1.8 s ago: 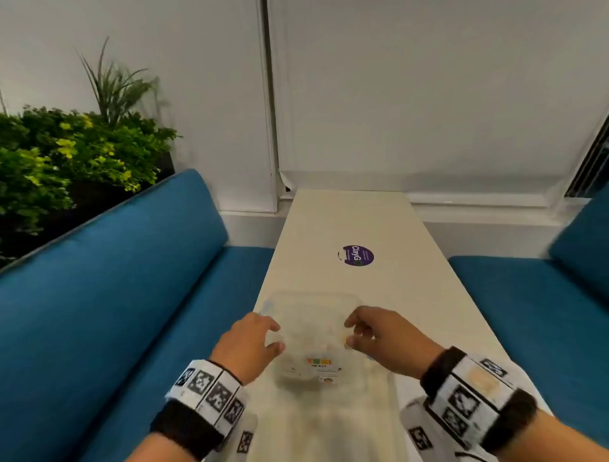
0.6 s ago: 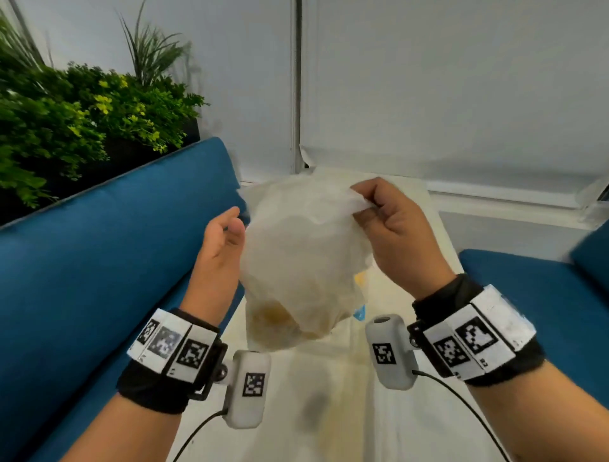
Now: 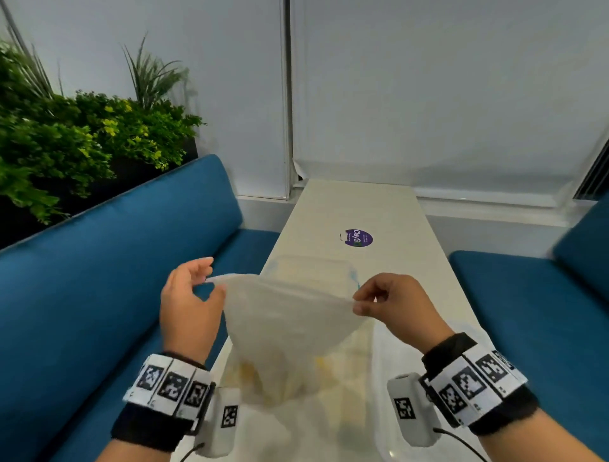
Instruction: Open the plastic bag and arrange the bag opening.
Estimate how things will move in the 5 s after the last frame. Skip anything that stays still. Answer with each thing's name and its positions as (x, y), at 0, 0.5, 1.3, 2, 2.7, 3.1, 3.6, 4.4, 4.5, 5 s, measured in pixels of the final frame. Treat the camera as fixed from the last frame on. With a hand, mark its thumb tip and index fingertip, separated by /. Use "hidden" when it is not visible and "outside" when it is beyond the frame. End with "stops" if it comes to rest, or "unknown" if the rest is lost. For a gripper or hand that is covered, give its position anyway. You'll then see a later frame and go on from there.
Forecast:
translucent plastic bag: (285, 338) (300, 343) (297, 356) (291, 367) (287, 376) (278, 364) (274, 379) (286, 356) (293, 352) (286, 356)
left hand: (223, 282)/(219, 265) (321, 286)/(317, 294) (299, 290)/(290, 295) (295, 272)/(288, 280) (294, 302)/(288, 303) (243, 281)/(233, 291) (242, 334)/(237, 337) (259, 315)/(277, 334) (277, 359)/(277, 356) (266, 341)/(278, 333)
right hand: (351, 308)/(357, 303) (364, 312)/(364, 312) (344, 298)/(342, 302) (323, 289)/(319, 283) (308, 310)/(316, 317) (317, 309)/(327, 313) (317, 359)/(325, 359) (329, 317)/(313, 313) (327, 313)/(312, 307) (326, 316)/(309, 319)

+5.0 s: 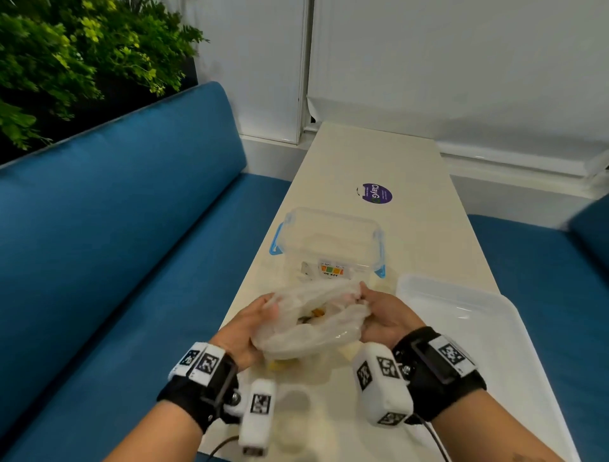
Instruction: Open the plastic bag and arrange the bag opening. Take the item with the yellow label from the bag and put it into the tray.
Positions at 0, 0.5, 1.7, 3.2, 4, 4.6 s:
translucent plastic bag: (310, 322) (300, 323) (303, 341) (302, 349) (308, 348) (305, 333)
bunch of yellow-label tea bags: hidden hidden hidden (294, 343) (334, 299) (426, 289)
left hand: (295, 309)/(302, 296) (272, 288)/(285, 294) (263, 319)/(264, 304) (295, 344)/(293, 291) (288, 311)/(290, 283) (402, 254)/(431, 252)
right hand: (354, 282)/(334, 283) (336, 311)/(331, 324) (353, 311)/(364, 294) (293, 339)/(300, 316) (328, 290)/(332, 275) (416, 285)/(417, 263)

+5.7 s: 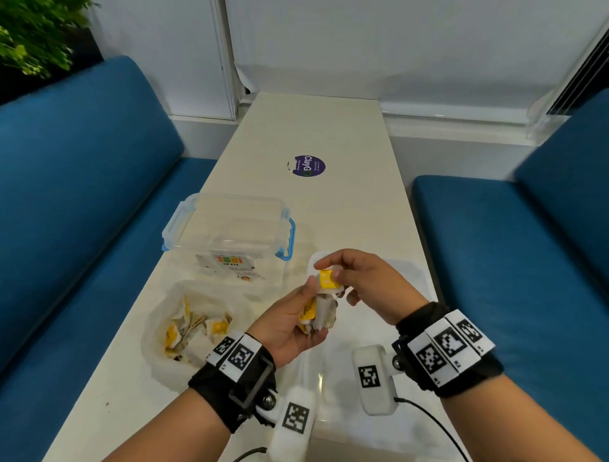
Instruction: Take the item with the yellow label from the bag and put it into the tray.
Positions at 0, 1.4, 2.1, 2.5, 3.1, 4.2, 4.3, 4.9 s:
bunch of yellow-label tea bags: (317, 310) (298, 328) (306, 316) (301, 328) (307, 339) (292, 340) (292, 340) (300, 319)
tea bag with yellow label: hidden hidden (303, 317) (303, 324) (331, 296) (327, 285) (326, 285) (322, 285)
left hand: (313, 273)/(334, 287) (308, 298)/(312, 297) (306, 295)/(314, 285) (297, 296)/(302, 291) (318, 301)/(317, 306) (294, 318)/(301, 306) (294, 321)/(301, 308) (296, 307)/(304, 295)
right hand: (332, 275)/(315, 269) (329, 277)/(334, 282) (331, 288)/(326, 284) (311, 322)/(315, 310) (323, 312)/(325, 300) (334, 287)/(333, 289) (332, 287)/(334, 287) (324, 284)/(329, 283)

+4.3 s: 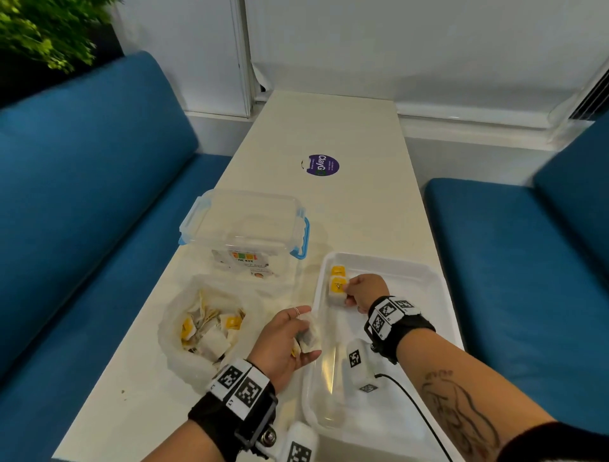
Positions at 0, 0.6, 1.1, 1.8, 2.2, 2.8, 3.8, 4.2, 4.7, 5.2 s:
bunch of yellow-label tea bags: (305, 339) (314, 318) (319, 314) (306, 322) (318, 340) (302, 331) (322, 326) (321, 340) hidden hidden
tea bag with yellow label: hidden hidden (329, 313) (335, 330) (333, 318) (354, 284) (335, 296) stops
tea bag with yellow label: hidden hidden hidden hidden hidden hidden hidden (330, 331) (349, 317) (350, 314)
left hand: (308, 320)/(315, 307) (310, 306)/(319, 295) (321, 305)/(324, 291) (305, 317)/(311, 296) (326, 311)/(333, 314) (308, 318)/(309, 314) (323, 313)/(328, 307) (330, 320)/(340, 320) (352, 324)/(352, 321) (343, 304)/(344, 308)
right hand: (345, 288)/(347, 288) (339, 284)/(345, 284) (338, 316)/(349, 302) (354, 322)/(339, 324) (336, 315)/(344, 317) (364, 292)/(364, 293) (347, 312)/(331, 300) (337, 326)/(344, 318) (344, 300)/(349, 305) (351, 289)/(360, 302)

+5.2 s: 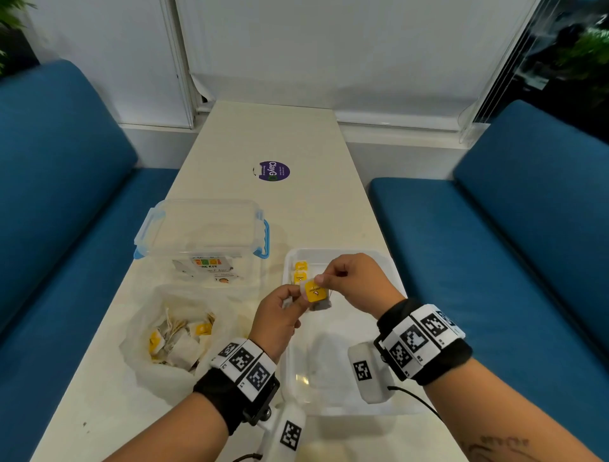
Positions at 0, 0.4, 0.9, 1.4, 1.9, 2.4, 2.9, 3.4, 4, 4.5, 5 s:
tea bag with yellow label: (317, 293) (315, 287) (315, 299) (300, 298) stops
tea bag with yellow label: hidden hidden (277, 320) (268, 320) (277, 317) (288, 308) (293, 301) (297, 300) (307, 290) (302, 310) (301, 311)
left hand: (309, 291)/(311, 294) (303, 282)/(305, 290) (275, 319)/(281, 296) (269, 323)/(276, 300) (280, 317)/(283, 297) (287, 295)/(303, 284) (288, 302)/(288, 288) (288, 292)/(304, 290) (295, 310)/(292, 297) (282, 321)/(286, 305) (285, 313)/(290, 304)
right hand: (315, 276)/(324, 285) (312, 283)/(326, 287) (321, 298)/(326, 305) (303, 303)/(312, 308) (308, 292)/(317, 279) (285, 319)/(282, 288) (293, 303)/(309, 299) (304, 297)/(310, 293) (309, 288)/(316, 288) (308, 313)/(312, 313) (298, 299)/(319, 293)

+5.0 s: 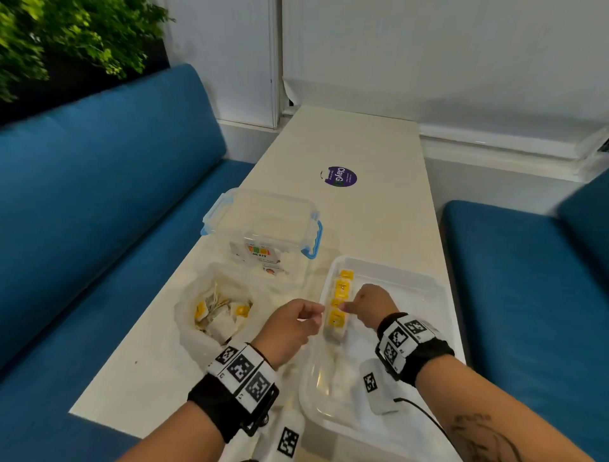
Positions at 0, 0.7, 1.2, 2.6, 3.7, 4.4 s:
translucent plastic bag: (222, 316) (209, 330) (206, 334) (207, 317) stops
bunch of yellow-label tea bags: hidden (197, 306) (201, 317) (317, 283) (321, 316) (299, 313)
tea bag with yellow label: hidden hidden hidden hidden (328, 292) (355, 322)
left hand: (318, 317)/(325, 308) (184, 305)/(206, 280) (178, 314)/(199, 279) (311, 252)/(336, 252) (331, 286)/(335, 296) (308, 293)/(315, 295)
right hand: (336, 306)/(358, 306) (187, 319)/(198, 312) (206, 324)/(212, 311) (322, 299)/(310, 279) (325, 295)/(320, 287) (357, 318)/(354, 317)

